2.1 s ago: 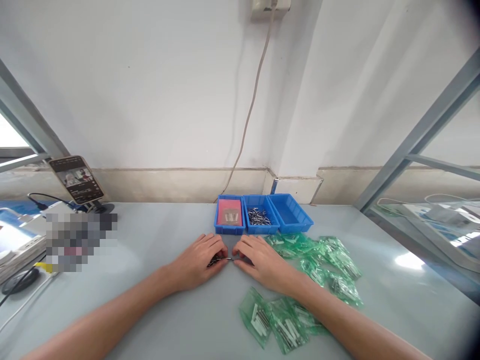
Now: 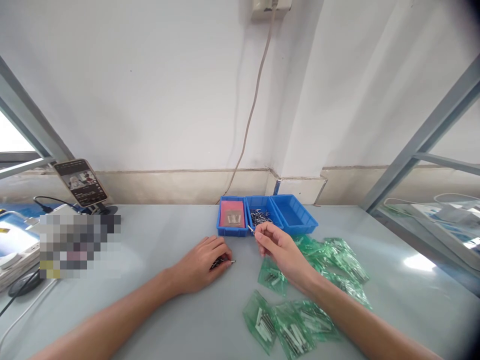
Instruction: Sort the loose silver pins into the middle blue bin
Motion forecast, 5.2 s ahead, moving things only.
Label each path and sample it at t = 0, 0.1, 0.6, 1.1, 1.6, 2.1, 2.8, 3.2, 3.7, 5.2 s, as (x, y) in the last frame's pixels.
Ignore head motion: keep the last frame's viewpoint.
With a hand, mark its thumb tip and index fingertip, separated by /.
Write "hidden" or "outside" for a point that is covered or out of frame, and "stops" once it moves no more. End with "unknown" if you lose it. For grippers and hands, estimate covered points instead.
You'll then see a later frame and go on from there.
silver pin: (252, 230) (255, 229) (263, 220) hidden hidden hidden hidden hidden hidden hidden
silver pin: (231, 262) (231, 261) (231, 262) (230, 262) (230, 261) (230, 257) (230, 256) (236, 262) (242, 255) (257, 239)
right hand: (256, 230)/(257, 238) (258, 229)/(258, 237) (267, 220)/(266, 223) (265, 223)/(265, 234) (260, 233)/(255, 245) (257, 238)/(273, 254) (260, 245)/(260, 253) (244, 261)/(243, 263) (249, 253)/(249, 257) (259, 231)/(251, 235)

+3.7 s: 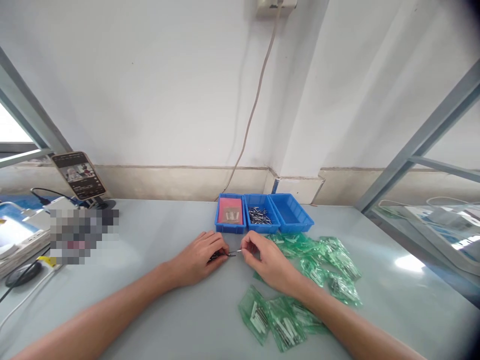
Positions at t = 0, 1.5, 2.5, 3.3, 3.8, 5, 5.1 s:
silver pin: (239, 251) (254, 236) (251, 227) (248, 233) (260, 216) hidden hidden
right hand: (246, 250)/(246, 254) (257, 228)/(249, 232) (256, 226)/(248, 226) (252, 234)/(255, 239) (266, 217)/(260, 220) (250, 245)/(267, 259) (253, 244)/(269, 257)

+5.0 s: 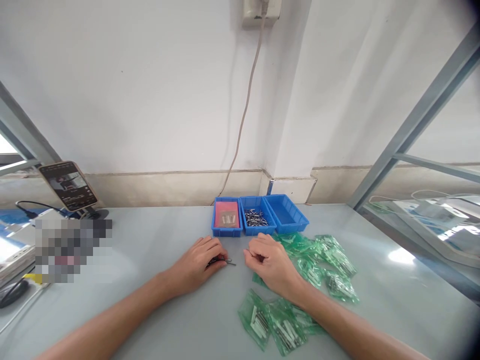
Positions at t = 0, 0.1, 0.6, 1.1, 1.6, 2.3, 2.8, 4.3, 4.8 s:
silver pin: (230, 263) (230, 264) (231, 264) (230, 263) (231, 262) (230, 262) (231, 260) (234, 250) (246, 240)
right hand: (247, 248)/(265, 261) (251, 246)/(266, 259) (254, 250)/(264, 257) (249, 241)/(263, 260) (247, 246)/(259, 258) (247, 242)/(266, 260) (241, 253)/(250, 266) (245, 249)/(237, 251) (252, 231)/(261, 251)

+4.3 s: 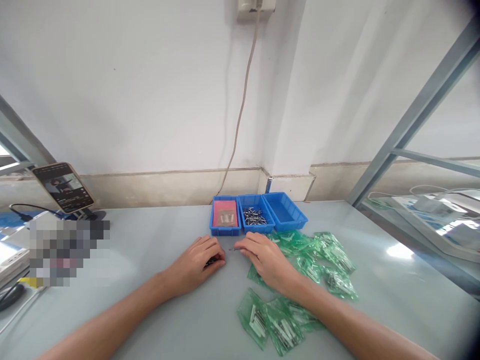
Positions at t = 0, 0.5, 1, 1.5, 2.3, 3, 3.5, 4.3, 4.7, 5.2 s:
silver pin: (233, 249) (244, 239) (243, 229) (247, 228) hidden hidden hidden hidden hidden hidden
silver pin: hidden hidden hidden hidden (222, 258) (228, 262) (239, 246) (249, 227) (249, 229) (243, 229)
right hand: (244, 248)/(236, 250) (250, 230)/(259, 249) (250, 229)/(250, 233) (253, 224)/(257, 239) (259, 217)/(256, 225) (233, 260)/(235, 264) (245, 241)/(248, 245) (250, 230)/(246, 225) (247, 231)/(250, 238) (246, 234)/(246, 235)

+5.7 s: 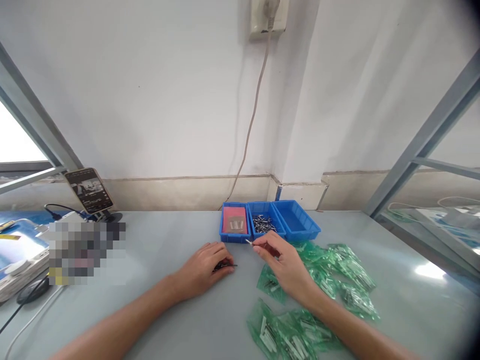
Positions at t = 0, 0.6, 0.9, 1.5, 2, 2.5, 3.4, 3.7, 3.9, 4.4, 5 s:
silver pin: (233, 266) (232, 265) (236, 272) (238, 274) (243, 267) (244, 263) (243, 260) (245, 258) (245, 256) (245, 255) (251, 245)
right hand: (255, 245)/(253, 250) (265, 229)/(259, 233) (244, 272)/(242, 273) (244, 271)/(247, 275) (252, 263)/(252, 268) (256, 259)/(255, 263) (254, 260)/(253, 267) (259, 260)/(257, 263) (258, 258)/(251, 259) (257, 256)/(249, 258) (262, 251)/(259, 253)

